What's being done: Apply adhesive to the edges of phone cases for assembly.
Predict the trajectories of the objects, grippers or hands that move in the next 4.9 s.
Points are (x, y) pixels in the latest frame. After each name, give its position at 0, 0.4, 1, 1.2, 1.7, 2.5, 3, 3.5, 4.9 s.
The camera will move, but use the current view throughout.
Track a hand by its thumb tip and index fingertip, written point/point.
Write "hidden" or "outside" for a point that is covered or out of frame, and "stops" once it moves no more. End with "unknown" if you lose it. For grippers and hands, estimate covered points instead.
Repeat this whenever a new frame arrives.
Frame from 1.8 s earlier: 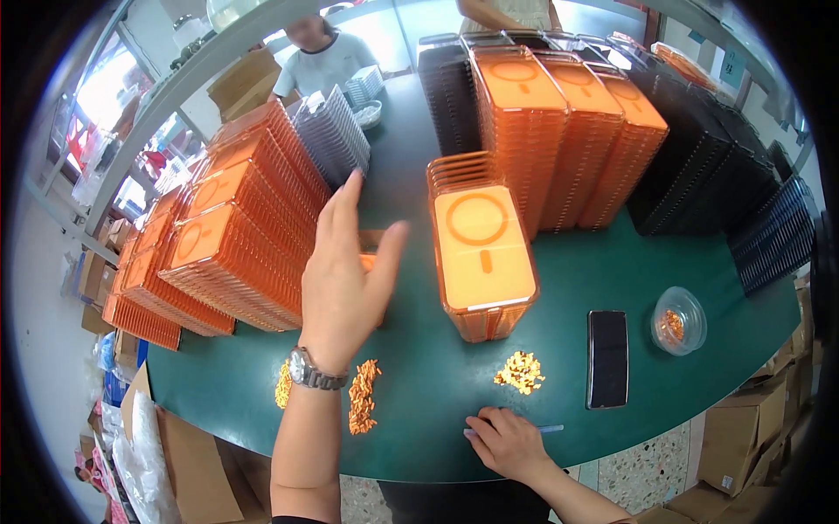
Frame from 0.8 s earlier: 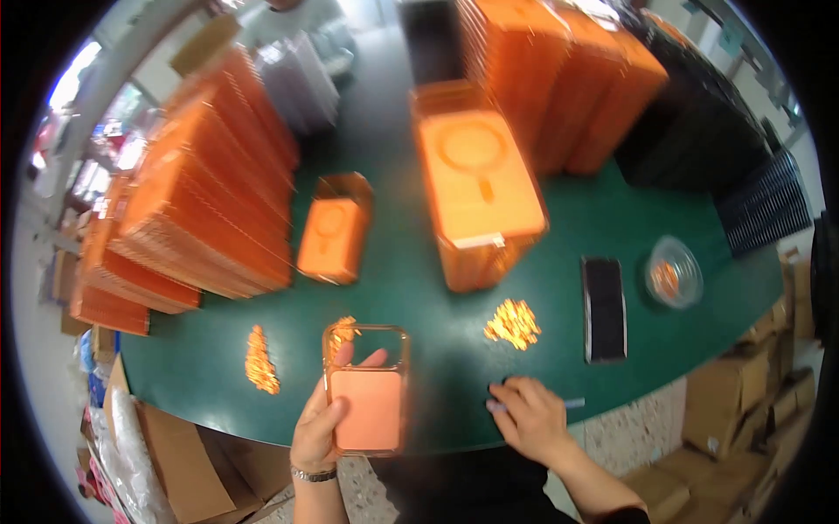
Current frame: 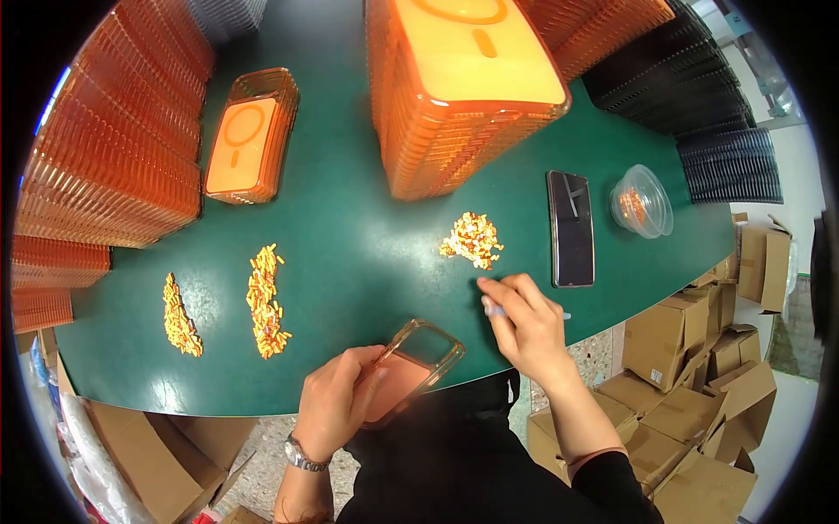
orange phone case with clear rim: (404, 372) (390, 379) (401, 378) (403, 371) (411, 365) (311, 400) (370, 403) (391, 391) (374, 392)
light blue pen-shaped tool: (524, 313) (505, 433) (617, 358) (538, 287) (506, 295) (430, 350) (433, 331) (437, 336) (410, 342)
left hand: (382, 371)/(374, 355) (365, 360)/(365, 349) (376, 357)/(377, 345) (384, 357)/(380, 346) (387, 339)/(384, 335) (263, 375)/(266, 362) (335, 378)/(333, 374) (375, 361)/(366, 363) (357, 369)/(348, 361)
right hand: (487, 305)/(480, 284) (409, 521)/(428, 515) (504, 409)/(490, 412) (522, 282)/(516, 271) (487, 299)/(485, 289) (405, 352)/(397, 344) (410, 337)/(404, 333) (408, 353)/(392, 342) (378, 358)/(356, 338)

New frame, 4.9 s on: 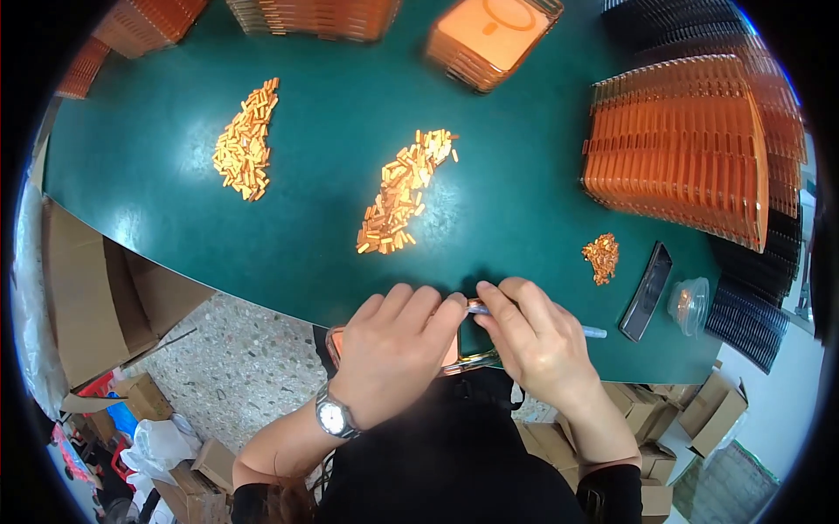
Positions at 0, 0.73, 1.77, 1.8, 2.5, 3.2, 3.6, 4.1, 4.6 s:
orange phone case with clear rim: (439, 347) (416, 341) hidden hidden hidden (441, 348) (442, 342) (436, 337) (425, 344)
light blue pen-shaped tool: (537, 321) (529, 322) hidden hidden hidden (530, 228) (518, 213) (513, 208) (519, 300)
left hand: (451, 319)/(452, 306) (431, 327)/(429, 312) (467, 289)/(461, 285) (467, 287)/(461, 283) (494, 278)/(486, 272) (430, 315)/(432, 303) (432, 321)/(439, 309) (425, 311)/(419, 302) (417, 303)/(414, 297)
right hand: (483, 318)/(483, 289) (480, 330)/(467, 287) (490, 282)/(473, 262) (489, 281)/(473, 261) (549, 229)/(546, 190) (494, 217)/(468, 173) (473, 196)/(475, 188) (484, 198)/(486, 192) (466, 304)/(467, 296)

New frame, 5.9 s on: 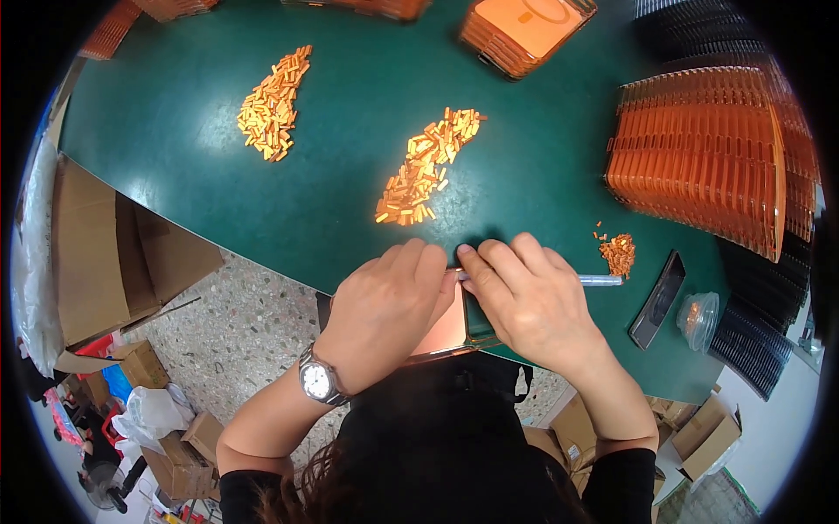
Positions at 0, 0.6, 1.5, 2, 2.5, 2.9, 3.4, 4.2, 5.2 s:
orange phone case with clear rim: (440, 325) (447, 331) (460, 326) (455, 325) (459, 327) (454, 325) (430, 317) stops
light blue pen-shaped tool: (540, 279) (534, 280) (422, 148) (368, 129) (390, 136) (380, 144) (521, 254) (518, 263) (525, 271)
left hand: (444, 278)/(426, 277) (443, 285)/(430, 286) (447, 298)/(468, 272) (454, 298)/(461, 280) (447, 296)/(461, 273) (446, 291)/(456, 263) (421, 268)/(422, 264) (427, 271)/(421, 268) (412, 280)/(420, 259)
right hand: (480, 288)/(473, 250) (484, 294)/(472, 255) (365, 162)/(350, 148) (316, 144)/(319, 137) (334, 147)/(337, 138) (323, 155)/(325, 149) (478, 270)/(479, 258) (467, 274)/(474, 264) (460, 287)/(456, 270)

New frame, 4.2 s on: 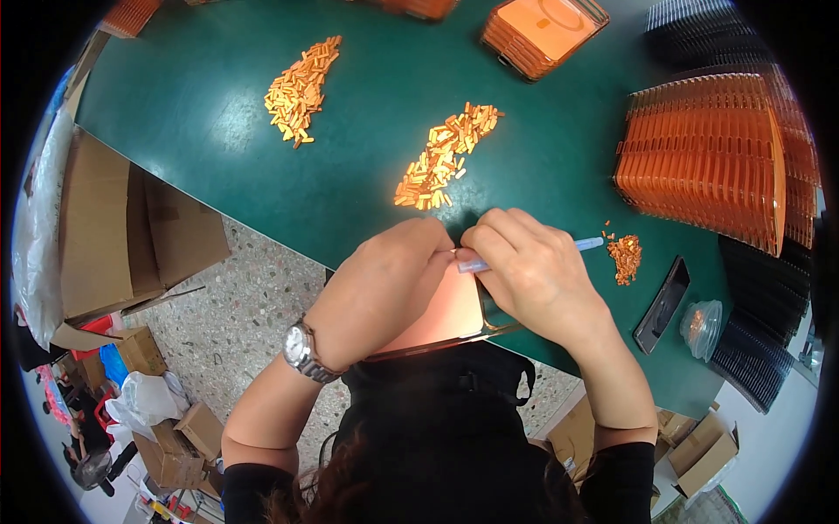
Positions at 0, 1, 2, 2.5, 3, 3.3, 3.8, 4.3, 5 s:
orange phone case with clear rim: (440, 309) (442, 307) (449, 300) (511, 294) (618, 27) (570, 25) hidden hidden (556, 19)
orange phone case with clear rim: (776, 164) (776, 164) (776, 164) (776, 164) (776, 164) (776, 164) (776, 164) hidden (427, 338)
light blue pen-shaped tool: (530, 254) (536, 263) (550, 260) (631, 283) (544, 268) (541, 268) (537, 266) (547, 268) (399, 137)
left hand: (441, 257)/(435, 255) (426, 266)/(435, 245) (432, 266)/(437, 253) (479, 326)/(484, 250) (562, 66)/outside (549, 54)/outside unknown
right hand: (480, 263)/(488, 253) (472, 277)/(469, 259) (483, 266)/(481, 240) (543, 279)/(564, 258) (490, 264)/(496, 253) (492, 268)/(497, 261) (485, 262)/(496, 260) (494, 269)/(505, 263) (344, 143)/(344, 138)

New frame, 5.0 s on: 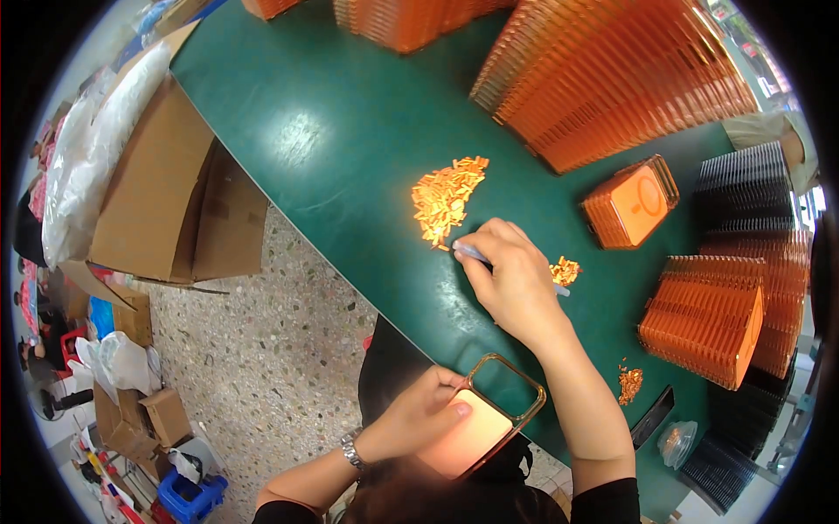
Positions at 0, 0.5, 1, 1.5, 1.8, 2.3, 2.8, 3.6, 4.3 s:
orange phone case with clear rim: (477, 422) (437, 402) (496, 413) (516, 417) (512, 418) (519, 421) (500, 422) (499, 420) (492, 420)
light blue pen-shaped tool: (509, 269) (503, 270) (568, 384) (592, 400) (582, 402) (581, 398) (564, 351) (563, 352) (562, 396)
left hand: (463, 406)/(465, 388) (425, 383)/(433, 369) (501, 380)/(498, 373) (530, 389)/(522, 384) (521, 388)/(513, 383) (521, 388)/(520, 381) (505, 401)/(502, 394) (509, 397)/(502, 391) (503, 386)/(496, 380)
right hand: (464, 256)/(463, 251) (465, 267)/(469, 259) (526, 394)/(527, 379) (553, 399)/(560, 382) (540, 397)/(546, 375) (538, 396)/(545, 377) (530, 334)/(535, 330) (532, 337)/(536, 332) (525, 394)/(530, 381)

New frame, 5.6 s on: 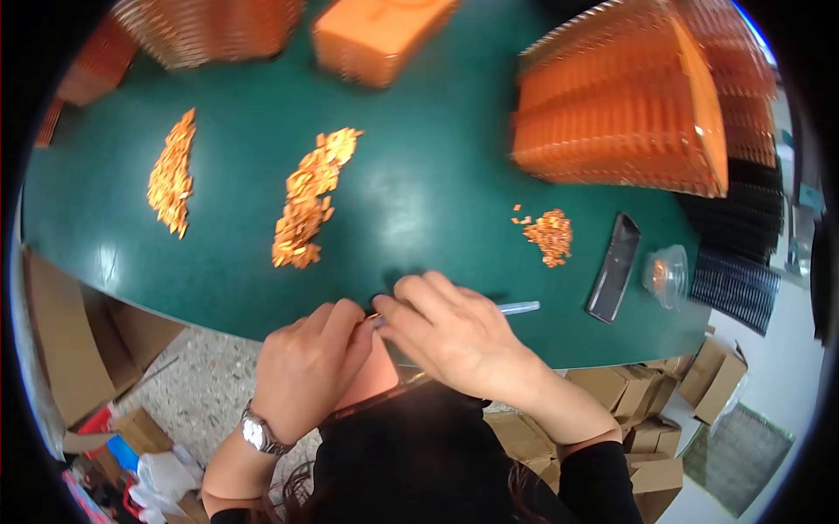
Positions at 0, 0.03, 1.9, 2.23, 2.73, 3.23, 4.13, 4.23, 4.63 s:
orange phone case with clear rim: (368, 373) (370, 376) (415, 354) (413, 355) (410, 351) (420, 329) (391, 11) (388, 9) (379, 9)
light blue pen-shaped tool: (459, 314) (460, 318) (506, 305) (493, 314) (514, 311) (558, 303) (478, 272) (480, 270) (471, 271)
left hand: (369, 326)/(353, 327) (372, 327)/(359, 324) (423, 309)/(413, 308) (426, 312)/(409, 311) (427, 311)/(414, 310) (404, 378)/(408, 306) (392, 57)/outside (380, 65)/outside (371, 70)/outside
right hand: (394, 332)/(389, 301) (394, 335)/(390, 302) (457, 318)/(453, 300) (455, 312)/(447, 296) (454, 315)/(451, 289) (468, 313)/(492, 292) (418, 279)/(402, 262) stops

